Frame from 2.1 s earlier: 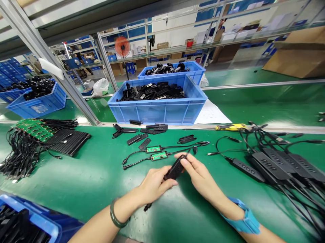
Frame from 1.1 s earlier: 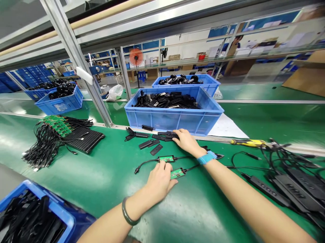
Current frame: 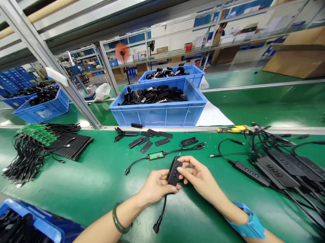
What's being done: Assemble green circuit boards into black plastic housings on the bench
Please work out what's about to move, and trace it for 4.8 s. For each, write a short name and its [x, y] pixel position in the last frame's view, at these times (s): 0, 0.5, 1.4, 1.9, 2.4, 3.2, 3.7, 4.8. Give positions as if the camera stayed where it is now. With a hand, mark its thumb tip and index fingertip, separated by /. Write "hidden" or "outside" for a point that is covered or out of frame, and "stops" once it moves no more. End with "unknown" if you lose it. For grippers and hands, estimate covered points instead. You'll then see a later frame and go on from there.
small green circuit board with cables: [173, 171] [174, 171] [267, 149] hidden hidden hidden hidden hidden
small green circuit board with cables: [156, 155] [156, 155] [156, 155] [162, 165] [161, 162] [172, 169] [169, 165] [174, 165]
black plastic housing cover: [175, 173] [176, 171] [268, 150] hidden hidden hidden hidden hidden
black plastic housing cover: [188, 141] [188, 141] [188, 141] [185, 140] [180, 139] [182, 166] [182, 168] [176, 167]
left hand: [185, 192]/[181, 177] [183, 185]/[182, 177] [159, 166]/[161, 152] [161, 170]/[160, 163] [166, 171]/[167, 165] [175, 175]/[178, 175] [169, 170]/[170, 169] [176, 173]/[175, 167]
right hand: [177, 167]/[177, 162] [179, 166]/[184, 163] [262, 132]/[251, 127] [172, 143]/[166, 140] [183, 138]/[180, 129] [185, 162]/[187, 156] [185, 162]/[187, 160] [182, 161]/[182, 160]

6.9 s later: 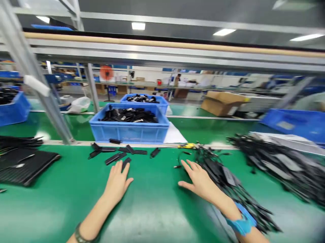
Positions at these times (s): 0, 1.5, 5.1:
left hand: [129, 177]/[128, 164] [131, 177]/[128, 167] outside

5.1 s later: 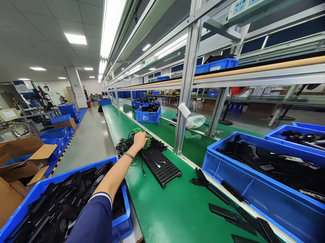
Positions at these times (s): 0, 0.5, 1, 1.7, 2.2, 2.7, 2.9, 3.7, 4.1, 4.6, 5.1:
green circuit board panel with cables: [145, 140] [176, 166] outside outside outside outside outside outside outside outside outside
left hand: [149, 136]/[147, 133] [171, 153]/[165, 156] outside outside outside outside outside outside outside outside outside

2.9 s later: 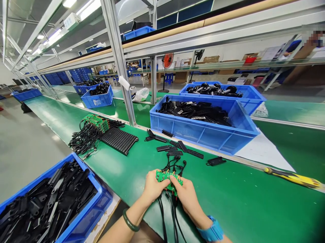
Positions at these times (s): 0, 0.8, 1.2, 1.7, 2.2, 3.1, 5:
green circuit board panel with cables: [169, 180] [168, 180] [173, 182] [174, 184] [176, 183] [171, 228] [138, 161]
left hand: [172, 181]/[166, 181] [171, 178]/[168, 175] [169, 179]/[167, 174] [171, 179]/[167, 174] [171, 181]/[172, 176] [158, 182]/[170, 175] [93, 115]/[98, 117]
right hand: [169, 174]/[167, 182] [168, 173]/[168, 180] [171, 173]/[168, 172] [169, 175]/[165, 176] [171, 176]/[171, 184] [161, 215]/[155, 209] [158, 170]/[153, 169]

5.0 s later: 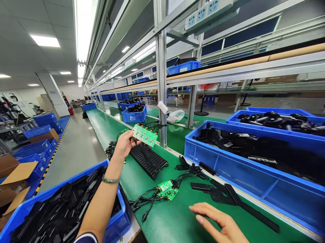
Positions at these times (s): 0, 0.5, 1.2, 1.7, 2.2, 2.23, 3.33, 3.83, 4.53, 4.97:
green circuit board panel with cables: [145, 136] [212, 228] [210, 230] [208, 225] [205, 223] [205, 224] [201, 224] [207, 242] [207, 242] outside
left hand: [134, 131]/[137, 133] [197, 208]/[203, 214] [219, 239]/[211, 227] [213, 228]/[207, 222] [215, 230]/[212, 227] [214, 230]/[211, 227] [210, 236]/[208, 224] [206, 238]/[202, 227] [199, 238]/[192, 242] [197, 234]/outside
right hand: [195, 213]/[187, 209] [220, 211]/[200, 209] [216, 221]/[204, 218] [210, 218]/[203, 216] [207, 217]/[202, 217] [207, 217]/[202, 218] [200, 220]/[198, 217] [205, 230]/[198, 223] [198, 231]/[197, 229] [201, 233]/[200, 237]

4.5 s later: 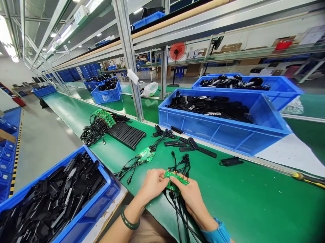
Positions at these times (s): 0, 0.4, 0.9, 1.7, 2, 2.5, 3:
green circuit board panel with cables: [176, 180] [177, 181] [179, 180] [162, 195] [151, 204] [139, 160] [142, 158]
left hand: [170, 180]/[165, 185] [169, 178]/[171, 187] [171, 181]/[174, 173] [152, 227]/[172, 175] [133, 207]/[149, 186] [119, 168]/[123, 159] [133, 150]/[130, 142]

